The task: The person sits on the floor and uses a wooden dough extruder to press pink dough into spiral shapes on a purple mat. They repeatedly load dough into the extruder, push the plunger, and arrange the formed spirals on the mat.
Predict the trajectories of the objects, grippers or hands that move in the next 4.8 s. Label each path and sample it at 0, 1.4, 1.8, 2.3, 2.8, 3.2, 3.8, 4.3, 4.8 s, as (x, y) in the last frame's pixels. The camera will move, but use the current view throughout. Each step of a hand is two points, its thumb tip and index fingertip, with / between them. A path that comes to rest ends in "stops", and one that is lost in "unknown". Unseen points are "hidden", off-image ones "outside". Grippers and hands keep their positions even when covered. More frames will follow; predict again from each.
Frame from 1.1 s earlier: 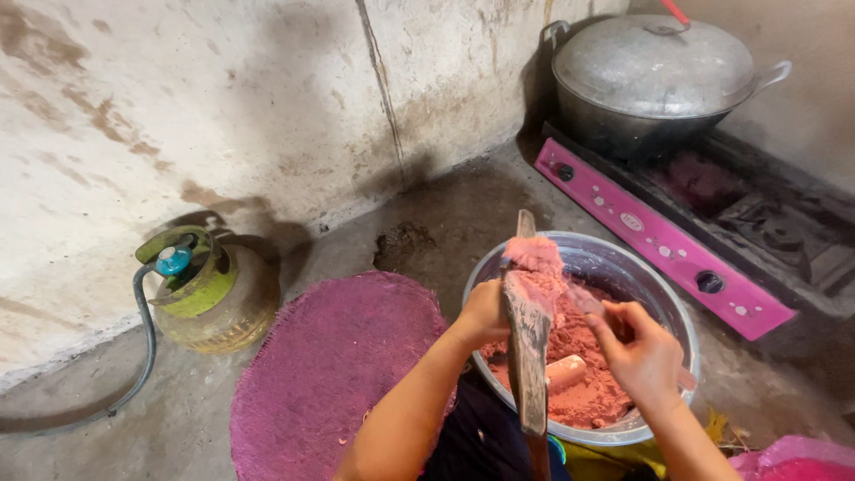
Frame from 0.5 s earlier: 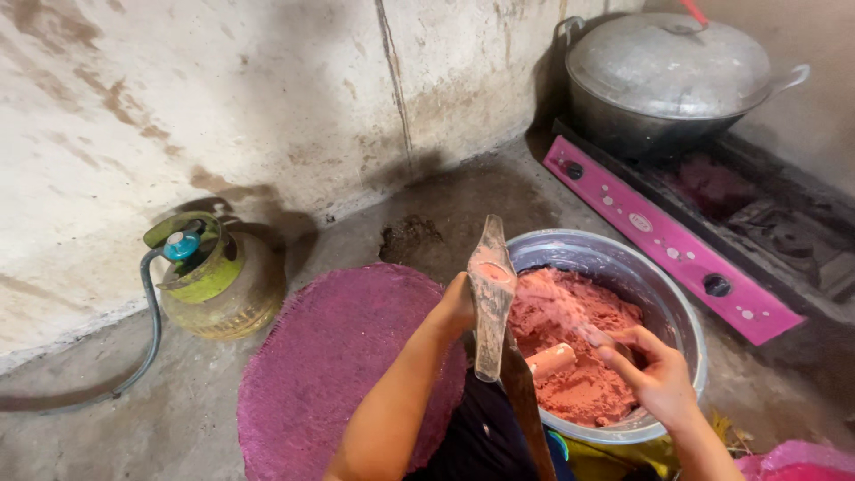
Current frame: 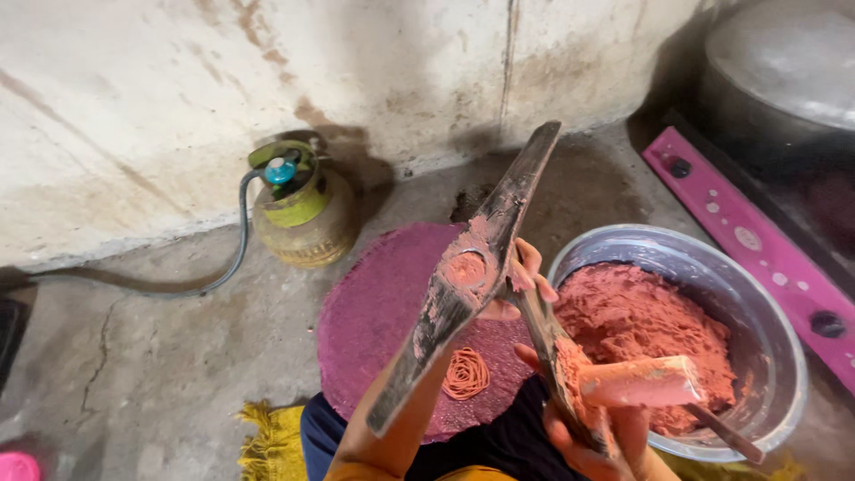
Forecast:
wooden extruder half with metal dough cup: (465, 274) (377, 356) (412, 349) (398, 349) (371, 348) (362, 374) (408, 347) (418, 302) (360, 327)
wooden extruder half with plunger: (568, 374) (420, 318) (439, 317) (436, 326) (427, 332) (416, 358) (466, 341) (475, 302) (386, 298)
left hand: (517, 316)/(525, 283) (271, 322)/(304, 229) (265, 255)/(306, 215) (252, 264)/(285, 225) (224, 272)/(256, 226) (201, 298)/(238, 253) (432, 348)/(449, 349) (399, 389)/(394, 346) (185, 251)/(240, 198)
right hand: (642, 392)/(542, 373) (525, 395)/(472, 382) (511, 337)/(486, 362) (514, 357)/(521, 374) (520, 375)/(519, 367) (519, 407)/(507, 391) (537, 402)/(527, 379) (533, 368)/(527, 359) (456, 327)/(463, 359)

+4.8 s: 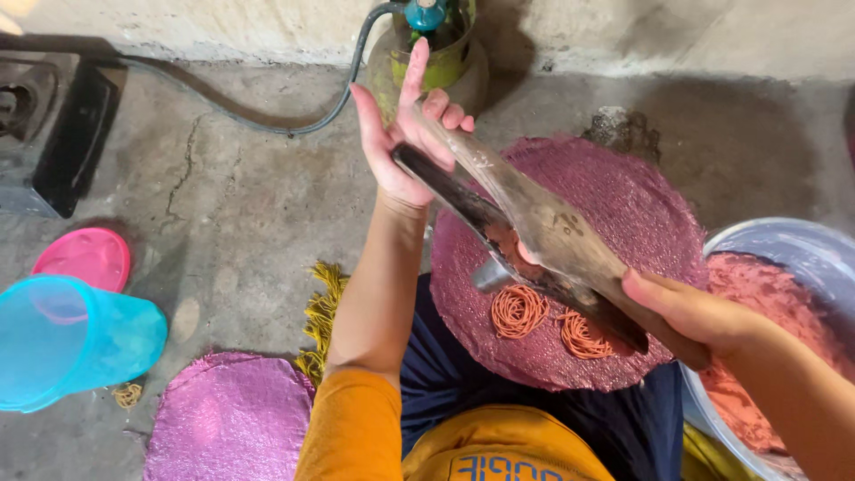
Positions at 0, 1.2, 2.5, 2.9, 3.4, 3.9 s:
wooden extruder half with metal dough cup: (514, 254) (441, 230) (538, 196) (545, 250) (559, 258) (558, 247)
wooden extruder half with plunger: (558, 234) (514, 230) (599, 215) (596, 245) (608, 260) (633, 272)
left hand: (345, 95)/(423, 44) (255, 97)/(310, 53) (482, 270)/(475, 239) (411, 82)/(489, 45) (495, 131)/(504, 95) (491, 129)/(507, 85)
right hand: (621, 292)/(599, 322) (578, 276)/(583, 282) (657, 280)/(631, 290) (665, 295)/(640, 331) (665, 299)/(666, 346) (696, 322)/(683, 324)

